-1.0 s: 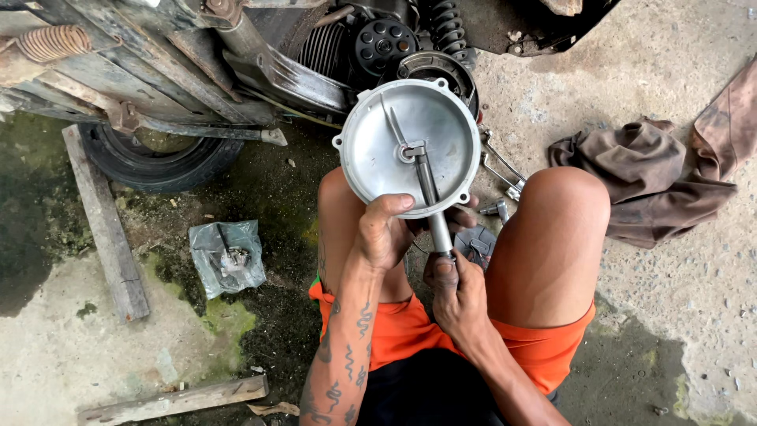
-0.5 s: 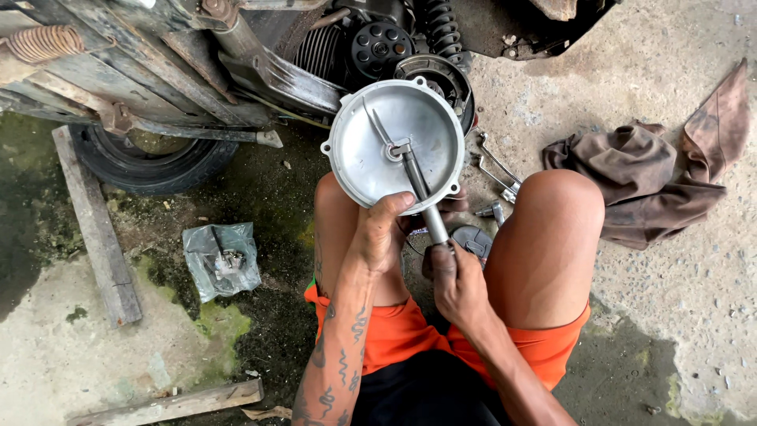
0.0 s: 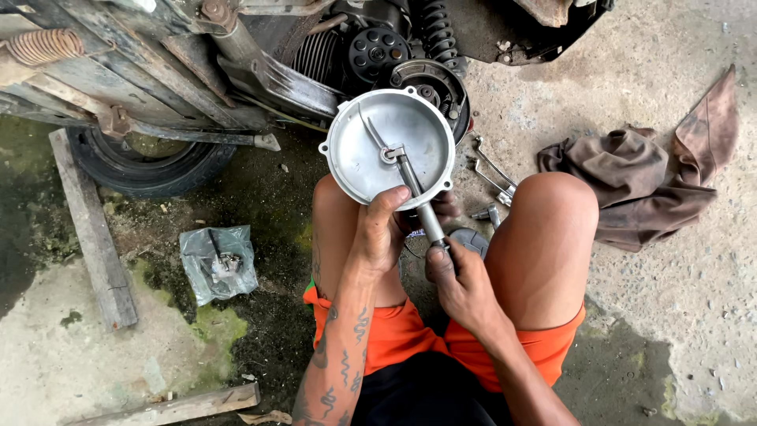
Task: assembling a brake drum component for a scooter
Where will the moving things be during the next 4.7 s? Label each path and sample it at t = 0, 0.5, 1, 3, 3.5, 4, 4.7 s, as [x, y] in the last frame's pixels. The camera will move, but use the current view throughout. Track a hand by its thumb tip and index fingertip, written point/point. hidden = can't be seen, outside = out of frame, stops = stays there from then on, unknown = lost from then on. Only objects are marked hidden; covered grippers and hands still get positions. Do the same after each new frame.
round silver metal drum cover with shaft: [389, 149] [387, 146] [396, 148] [360, 28] [345, 60] [334, 66] [293, 51]
left hand: [406, 193]/[441, 185] [401, 191]/[430, 190] [413, 192]/[444, 202] unknown

